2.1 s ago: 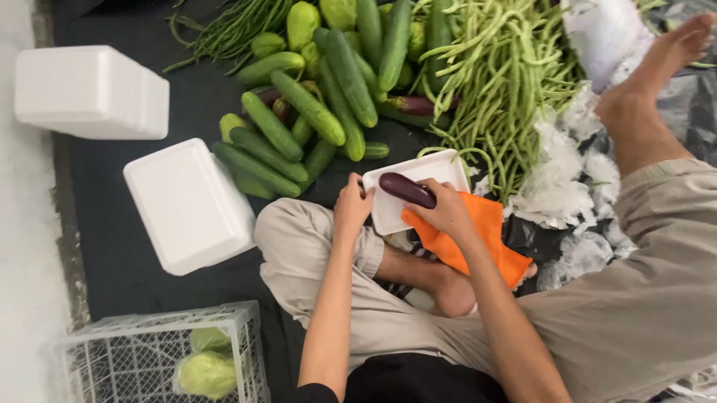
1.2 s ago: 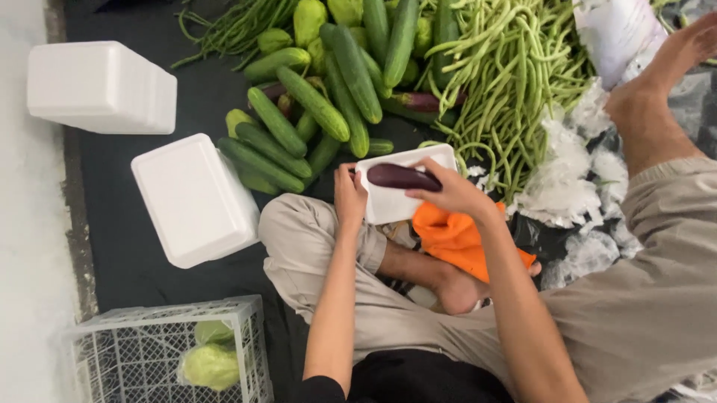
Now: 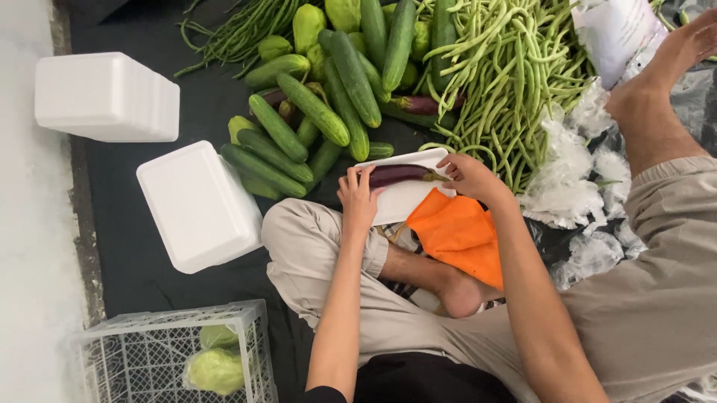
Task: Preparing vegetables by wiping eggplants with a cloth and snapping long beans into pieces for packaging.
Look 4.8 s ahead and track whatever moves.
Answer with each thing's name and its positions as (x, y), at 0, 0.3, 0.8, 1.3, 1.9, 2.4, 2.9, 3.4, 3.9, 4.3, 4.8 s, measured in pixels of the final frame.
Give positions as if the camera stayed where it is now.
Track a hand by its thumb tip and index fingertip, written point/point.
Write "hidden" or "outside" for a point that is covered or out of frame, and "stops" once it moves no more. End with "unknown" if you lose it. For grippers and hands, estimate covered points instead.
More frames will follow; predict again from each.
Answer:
left hand: (385, 188)/(373, 169) (379, 185)/(374, 167) (376, 186)/(372, 166) (390, 186)/(371, 165) (377, 191)/(375, 171) (382, 192)/(378, 168) (375, 189)/(376, 166) (374, 189)/(373, 161) (367, 173)/(360, 172) (365, 170)/(355, 167) (414, 203)/(418, 184)
right hand: (443, 185)/(440, 168) (448, 182)/(442, 167) (443, 181)/(440, 166) (461, 206)/(465, 192) (471, 195)/(467, 192) (454, 188)/(456, 190) (447, 187)/(444, 184) (444, 193)/(443, 190) (446, 181)/(446, 179) (442, 176)/(447, 171) (452, 171)/(459, 172)

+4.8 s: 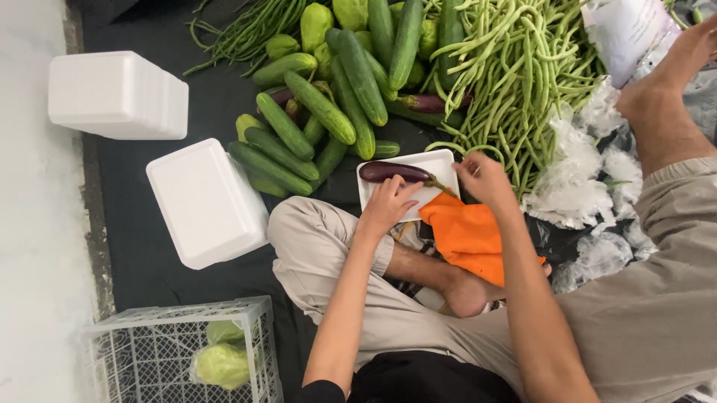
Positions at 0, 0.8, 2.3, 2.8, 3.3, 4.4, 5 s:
small bunch of green beans: hidden hidden hidden (511, 127) (467, 166) (424, 193) (428, 197)
left hand: (417, 201)/(421, 181) (409, 186)/(409, 184) (454, 224)/(451, 226) (431, 190)/(430, 194) (422, 151)/(448, 159) (382, 156)/(397, 165) (405, 166)/(421, 183)
right hand: (457, 168)/(464, 170) (486, 118)/(508, 106) (471, 102)/(504, 103) (504, 118)/(509, 117) (463, 149)/(451, 133) (451, 171)/(431, 158) (436, 181)/(436, 150)

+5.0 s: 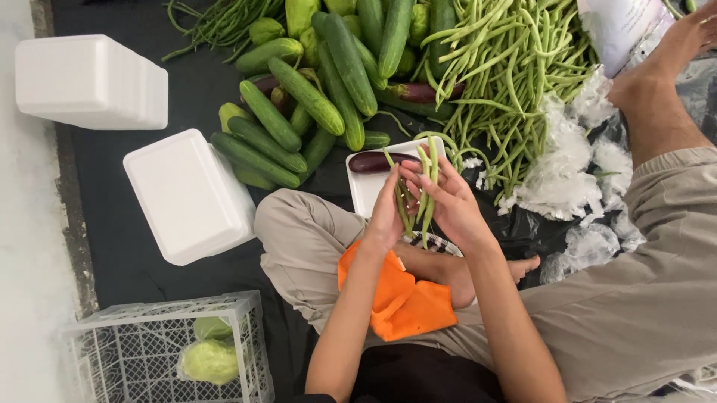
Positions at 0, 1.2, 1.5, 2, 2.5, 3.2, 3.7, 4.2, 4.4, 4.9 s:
orange cloth: (399, 298) (399, 298) (399, 298) (399, 298) (399, 298) (394, 259) (458, 199) (416, 195) (388, 199) (412, 204)
small bunch of green beans: (416, 194) (391, 195) (388, 189) (409, 193) (374, 207) (376, 206) (462, 169) (383, 260) (414, 208) (398, 166)
left hand: (393, 162)/(409, 179) (362, 172)/(391, 173) (368, 176)/(384, 176) (373, 175)/(384, 184) (336, 173)/(343, 186) (310, 172)/(322, 177) (374, 175)/(390, 187) (392, 178)/(393, 181) (391, 196)/(392, 188) (386, 170)/(388, 164)
right hand: (424, 177)/(423, 145) (382, 214)/(379, 179) (388, 201)/(381, 173) (443, 162)/(433, 144) (387, 240)/(397, 230) (409, 229)/(403, 228) (520, 146)/(494, 162) (392, 265)/(370, 264) (426, 211)/(396, 220) (406, 170)/(401, 164)

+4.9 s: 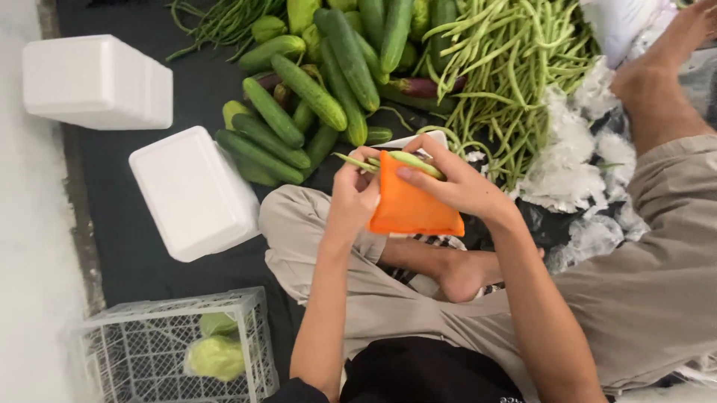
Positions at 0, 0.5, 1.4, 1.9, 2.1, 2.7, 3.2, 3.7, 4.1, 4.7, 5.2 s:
orange cloth: (412, 201) (404, 200) (419, 175) (416, 191) (412, 190) (387, 204) (375, 198) (371, 200) (363, 209) (340, 215) (325, 218)
small bunch of green beans: (398, 163) (399, 168) (409, 187) (431, 180) (427, 182) (409, 180) (401, 185) (377, 187) (372, 199) (441, 164) (414, 185)
left hand: (386, 168)/(387, 162) (372, 150)/(374, 150) (398, 170)/(400, 167) (358, 162)/(392, 150) (398, 192)/(415, 187) (384, 168)/(403, 152) (361, 182)/(377, 155) (337, 187)/(368, 172) (329, 179)/(360, 165) (299, 177)/(329, 163) (289, 179)/(318, 165)
right hand: (406, 168)/(401, 162) (415, 182)/(410, 166) (460, 171)/(414, 157) (450, 164)/(428, 154) (430, 168)/(423, 151) (397, 197)/(418, 163) (398, 192)/(399, 177) (395, 203)/(392, 180) (394, 232)/(376, 190) (442, 178)/(431, 165) (419, 189)/(420, 188)

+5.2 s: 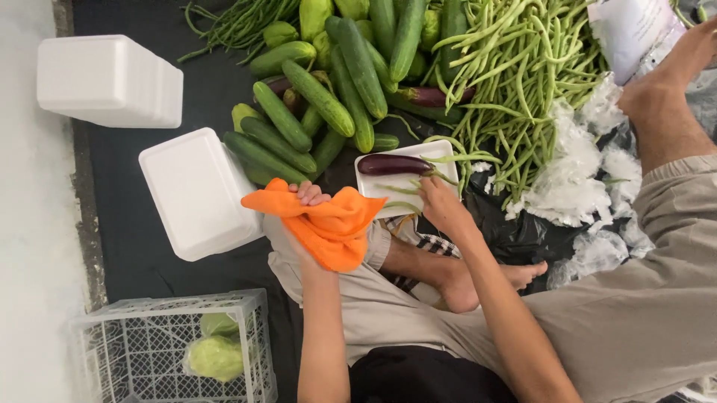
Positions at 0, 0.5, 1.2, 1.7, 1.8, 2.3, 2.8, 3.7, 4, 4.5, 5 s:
orange cloth: (327, 221) (337, 221) (374, 209) (375, 186) (380, 177) (376, 175) (392, 179) (354, 172) (359, 182) (387, 177) (399, 171)
small bunch of green beans: hidden hidden (491, 137) (381, 173) (380, 171) (389, 184) (411, 196) (383, 188) (411, 171) (388, 175) (397, 171)
left hand: (292, 181)/(322, 167) (312, 180)/(338, 167) (355, 181)/(368, 168) (372, 180)/(376, 166) (385, 179)/(386, 164) (366, 172)/(380, 164) (376, 155)/(392, 154) (317, 169)/(363, 186) (307, 170)/(339, 157) (359, 175)/(390, 150) (395, 189)/(416, 173)
right hand: (422, 192)/(423, 191) (458, 180)/(464, 164) (483, 131)/(473, 126) (387, 190)/(378, 157) (390, 191)/(379, 164) (400, 202)/(393, 179) (417, 205)/(411, 201) (425, 217)/(386, 193) (466, 204)/(430, 174) (418, 209)/(394, 180) (421, 201)/(405, 168)

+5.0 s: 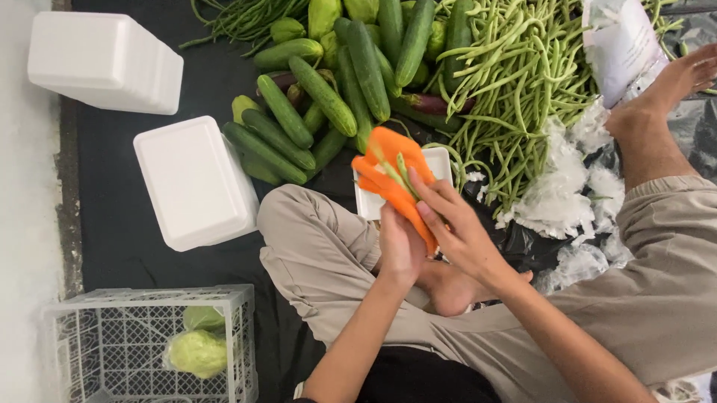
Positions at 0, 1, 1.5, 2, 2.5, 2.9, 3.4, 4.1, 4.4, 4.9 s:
orange cloth: (394, 179) (377, 180) (343, 176) (390, 185) (381, 177) (378, 178) (362, 179) (352, 177) (406, 192) (407, 187)
small bunch of green beans: (399, 178) (410, 213) (415, 189) (402, 184) (424, 207) (409, 199) (418, 207) (449, 188) (436, 180) (398, 184)
left hand: (389, 196)/(410, 182) (360, 169)/(373, 170) (315, 168)/(342, 159) (364, 181)/(391, 162) (377, 168)/(392, 168) (365, 162)/(387, 166) (347, 162)/(367, 170) (313, 170)/(337, 154) (365, 187)/(409, 175) (387, 173)/(415, 169)
right hand: (421, 209)/(408, 175) (414, 221)/(413, 218) (444, 196)/(437, 194) (418, 208)/(421, 198) (411, 212)/(415, 206) (424, 206)/(424, 208) (442, 223)/(432, 193) (480, 213)/(478, 220) (436, 205)/(429, 179) (419, 213)/(401, 176)

